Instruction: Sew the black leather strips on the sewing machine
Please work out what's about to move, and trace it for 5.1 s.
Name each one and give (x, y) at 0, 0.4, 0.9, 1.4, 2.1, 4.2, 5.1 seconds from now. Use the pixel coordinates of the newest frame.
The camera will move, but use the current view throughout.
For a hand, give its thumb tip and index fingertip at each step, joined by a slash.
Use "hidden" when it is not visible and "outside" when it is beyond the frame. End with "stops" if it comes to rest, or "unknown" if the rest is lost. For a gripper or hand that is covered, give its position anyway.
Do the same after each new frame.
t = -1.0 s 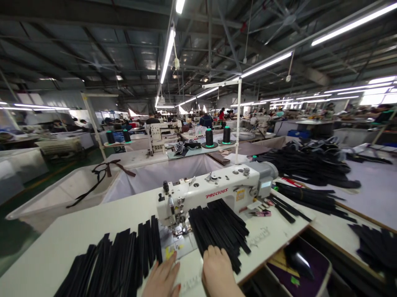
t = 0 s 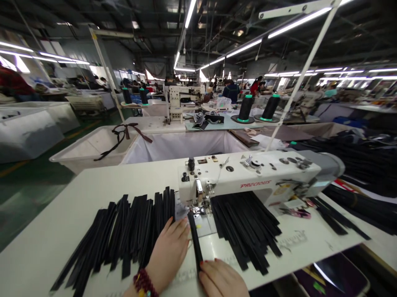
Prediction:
black leather strip: (195, 241) (194, 235) (195, 235) (195, 238) (192, 219) (183, 208) hidden
left hand: (186, 239)/(192, 229) (187, 232)/(192, 221) (189, 226)/(192, 217) (188, 237)/(193, 225) (187, 225)/(190, 216) (175, 205)/(176, 211) (185, 241)/(191, 228)
right hand: (206, 279)/(199, 276) (202, 266)/(196, 264) (201, 263)/(195, 258) (200, 275)/(197, 264) (196, 239)/(192, 234) (250, 275)/(237, 256) (203, 270)/(195, 262)

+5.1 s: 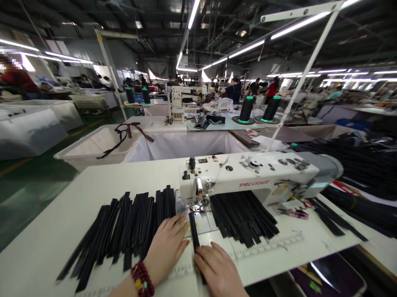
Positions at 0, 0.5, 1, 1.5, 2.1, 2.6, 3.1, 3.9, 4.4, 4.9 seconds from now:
black leather strip: (195, 239) (195, 233) (196, 237) (196, 232) (192, 218) (190, 213) (190, 213) hidden hidden hidden
black leather strip: hidden hidden hidden hidden hidden hidden hidden hidden (237, 250) (200, 254)
left hand: (185, 237)/(191, 226) (187, 234)/(192, 219) (189, 237)/(194, 223) (189, 232)/(193, 219) (186, 228)/(191, 214) (187, 225)/(191, 213) (185, 206)/(188, 206) unknown
right hand: (202, 266)/(194, 258) (198, 255)/(193, 249) (198, 270)/(196, 257) (200, 267)/(197, 256) (192, 247)/(191, 233) (187, 233)/(188, 219) (211, 223)/(210, 206) (238, 184)/(233, 180) (271, 283)/(257, 273) unknown

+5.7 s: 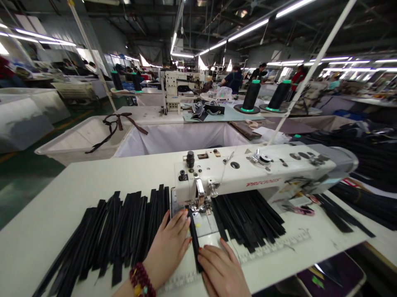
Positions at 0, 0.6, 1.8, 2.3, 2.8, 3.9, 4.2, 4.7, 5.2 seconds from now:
black leather strip: (195, 239) (195, 239) (190, 210) (182, 205) (172, 195) hidden hidden hidden hidden
left hand: (188, 236)/(191, 221) (187, 243)/(193, 229) (185, 225)/(189, 214) (178, 209)/(186, 209) (164, 186)/(167, 190) (186, 235)/(192, 220) (185, 235)/(192, 220) (186, 242)/(192, 226) (185, 235)/(191, 219)
right hand: (208, 266)/(198, 260) (207, 275)/(199, 268) (194, 219)/(190, 215) (204, 257)/(198, 253) (205, 258)/(197, 253) (196, 273)/(192, 268) (197, 274)/(194, 269) (203, 292)/(200, 276) (196, 277)/(196, 263)

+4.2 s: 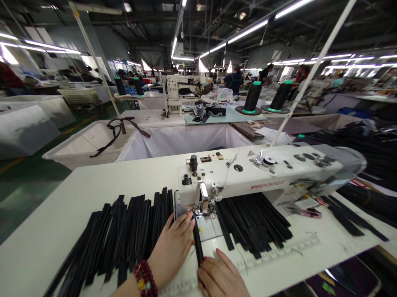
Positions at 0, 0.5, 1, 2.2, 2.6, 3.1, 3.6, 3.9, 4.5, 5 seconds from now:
black leather strip: (198, 243) (199, 247) (198, 240) (193, 218) hidden hidden hidden hidden hidden hidden
black leather strip: hidden hidden hidden hidden hidden (238, 232) (204, 264) (199, 247) (198, 241) (199, 242)
left hand: (189, 239)/(195, 223) (190, 246)/(196, 230) (189, 238)/(195, 223) (189, 228)/(193, 218) (185, 207)/(191, 206) (172, 255)/(185, 240) (186, 254)/(199, 242) (190, 243)/(195, 227) (189, 236)/(195, 221) (189, 236)/(195, 222)
right hand: (203, 280)/(199, 274) outside/(206, 281) (202, 283)/(201, 268) (197, 229)/(192, 223) (228, 235)/(224, 227) (260, 253)/(254, 241) outside/(211, 287) (214, 284)/(203, 270) (211, 270)/(201, 258) (212, 272)/(201, 259)

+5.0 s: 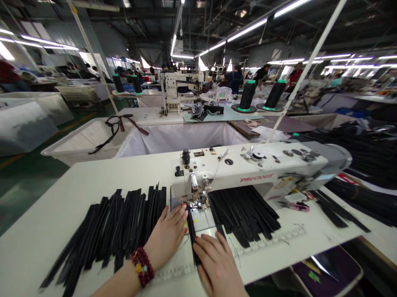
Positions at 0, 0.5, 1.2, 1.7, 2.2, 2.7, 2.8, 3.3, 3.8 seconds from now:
black leather strip: (192, 232) (193, 234) (193, 231) (193, 232) (191, 227) (189, 216) (189, 215) (187, 210) (188, 207)
left hand: (183, 227)/(189, 214) (184, 234)/(190, 220) (185, 232)/(191, 218) (185, 233)/(190, 220) (184, 229)/(189, 215) (185, 222)/(188, 211) (185, 222)/(187, 210) (184, 220)/(186, 211) (184, 218)/(186, 210)
right hand: (203, 258)/(193, 247) (198, 275)/(196, 261) (200, 265)/(196, 259) (202, 264)/(196, 258) (201, 256)/(194, 250) (198, 236)/(192, 231) (197, 231)/(192, 228) (193, 215)/(190, 215) (193, 216)/(191, 216)

